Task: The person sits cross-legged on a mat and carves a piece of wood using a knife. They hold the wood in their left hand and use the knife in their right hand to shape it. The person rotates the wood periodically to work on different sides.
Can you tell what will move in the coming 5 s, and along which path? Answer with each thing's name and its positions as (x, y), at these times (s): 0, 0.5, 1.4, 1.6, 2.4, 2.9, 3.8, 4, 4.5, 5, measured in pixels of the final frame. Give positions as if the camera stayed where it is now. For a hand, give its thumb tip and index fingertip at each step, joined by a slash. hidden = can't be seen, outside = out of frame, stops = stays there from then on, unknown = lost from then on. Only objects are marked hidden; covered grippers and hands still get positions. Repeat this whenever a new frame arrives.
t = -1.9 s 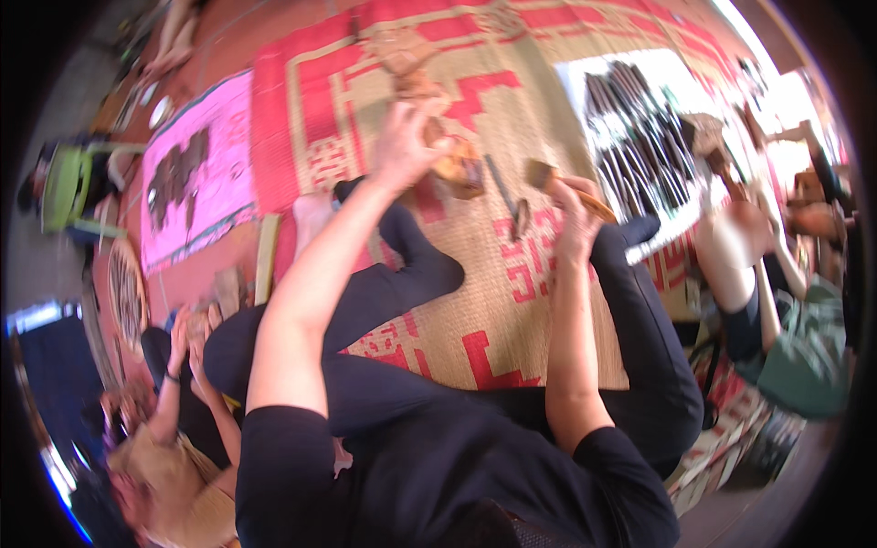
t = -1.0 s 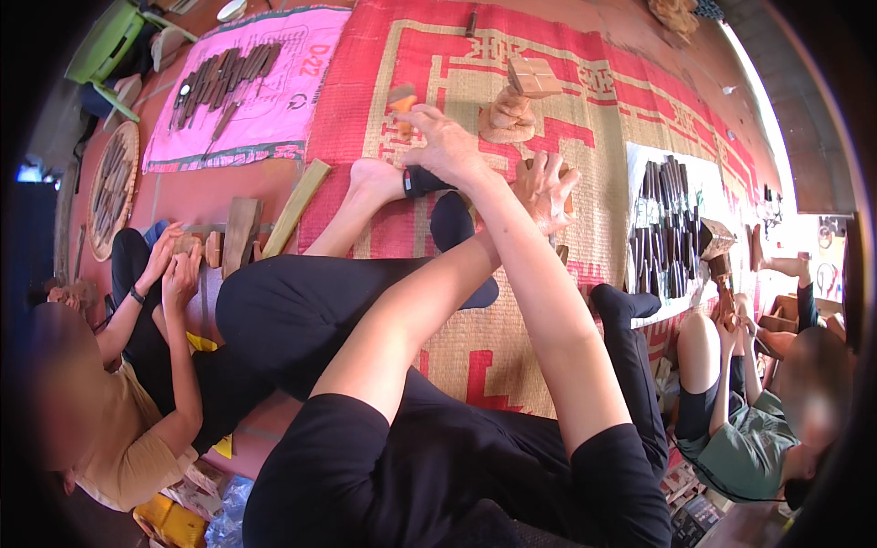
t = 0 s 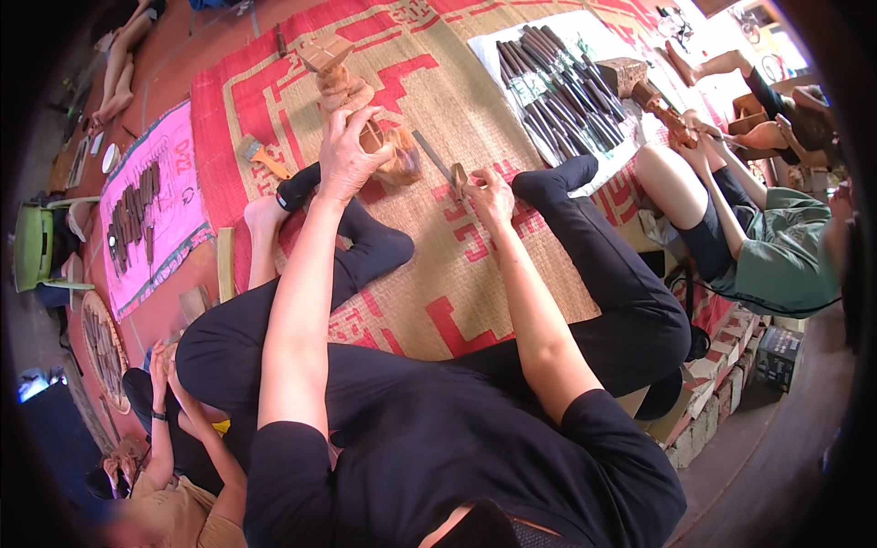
carved wooden figurine with dark-streaked end: (392, 153) (390, 172) (389, 166) (391, 168) (386, 165) (387, 166) (386, 168) (391, 168) (392, 177) (395, 177)
flat steel carving knife: (437, 160) (437, 160) (432, 157) (439, 159) (429, 137) (417, 153) (433, 160) (443, 154) (428, 162) (453, 151)
small folded brown sandpaper piece: (458, 179) (473, 167) (480, 138) stops
left hand: (388, 146)/(378, 109) (374, 160)/(373, 112) (376, 151)/(353, 115) (381, 155)/(360, 116) (381, 155)/(364, 130) (382, 151)/(368, 140) (401, 160)/(395, 154) (406, 166)/(400, 159) (419, 171)/(411, 166) (418, 169)/(413, 158)
right hand: (465, 187)/(473, 174) (469, 179)/(473, 163) (440, 170)/(444, 169) (454, 166)/(458, 165) (448, 146)/(444, 149) (439, 162)/(436, 166) (465, 158)/(465, 159) (481, 143)/(476, 149) (450, 145)/(445, 150) (483, 134)/(478, 135)

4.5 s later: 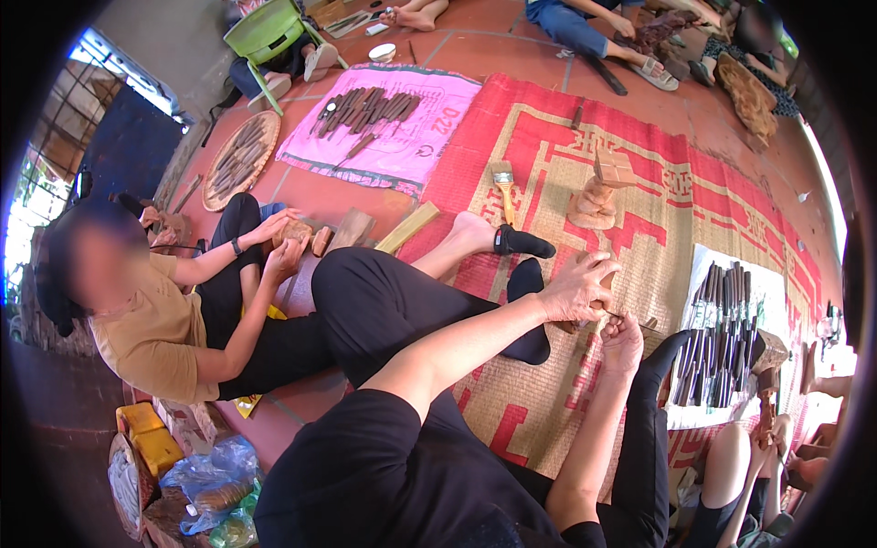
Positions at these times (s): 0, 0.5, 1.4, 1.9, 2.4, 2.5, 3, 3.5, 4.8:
flat steel carving knife: (612, 315) (633, 323) (668, 338) (664, 341) (655, 342) (652, 338) (648, 341) (646, 343) (624, 344)
left hand: (602, 315)/(601, 307) (602, 313)/(607, 304) (597, 291)/(611, 250) (586, 313)/(596, 266) (587, 313)/(590, 272) (587, 312)/(590, 272) (587, 309)/(590, 273) (588, 310)/(591, 273) (570, 297)/(582, 266)
right hand: (630, 314)/(625, 314) (655, 327)/(652, 324) (666, 329)/(665, 325) (651, 329)/(655, 329) (637, 332)/(640, 333) (633, 329)/(635, 331) (629, 333)/(632, 334) (626, 334)/(630, 336) (609, 330)/(608, 338)

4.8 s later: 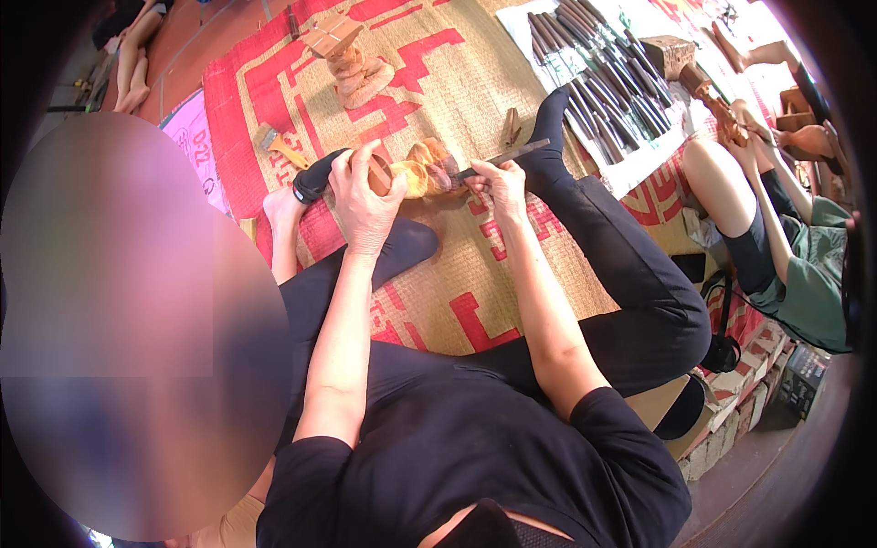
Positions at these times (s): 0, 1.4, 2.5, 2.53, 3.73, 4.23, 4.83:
flat steel carving knife: (503, 158) (508, 154) (493, 152) (496, 152) (510, 143) (486, 141) (503, 138)
left hand: (397, 175)/(374, 144) (391, 186)/(366, 156) (389, 187)/(367, 157) (389, 187)/(369, 157) (399, 196)/(385, 163) (403, 196)/(390, 162) (405, 198)/(393, 162)
right hand: (475, 160)/(483, 165) (474, 159)/(480, 160) (465, 158)/(472, 160) (467, 158)/(474, 160) (473, 149)/(479, 151) (455, 152)/(461, 154) (463, 144)/(470, 146)

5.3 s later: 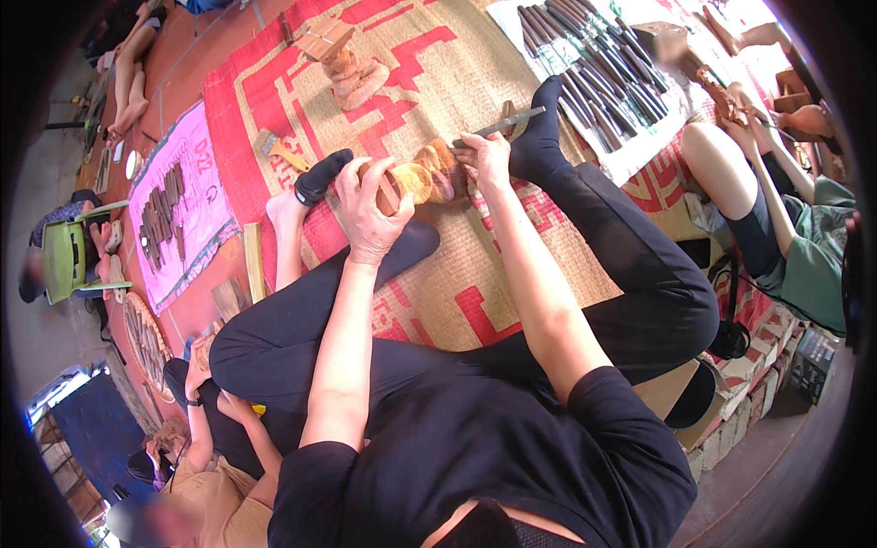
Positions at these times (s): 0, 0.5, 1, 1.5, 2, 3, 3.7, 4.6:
flat steel carving knife: (500, 126) (493, 124) (480, 119) (493, 107) (466, 111) (473, 114) (486, 106) (495, 118)
left hand: (406, 194)/(390, 160) (406, 195)/(390, 161) (410, 196)/(396, 161) (418, 201)/(407, 167) (425, 209)/(419, 175) stops
right hand: (461, 136)/(466, 138) (455, 135)/(460, 136) (452, 134)/(453, 136) (463, 122)/(465, 124) (450, 134)/(453, 134) (446, 142)/(448, 142) (454, 129)/(455, 131) (460, 135)/(463, 138)

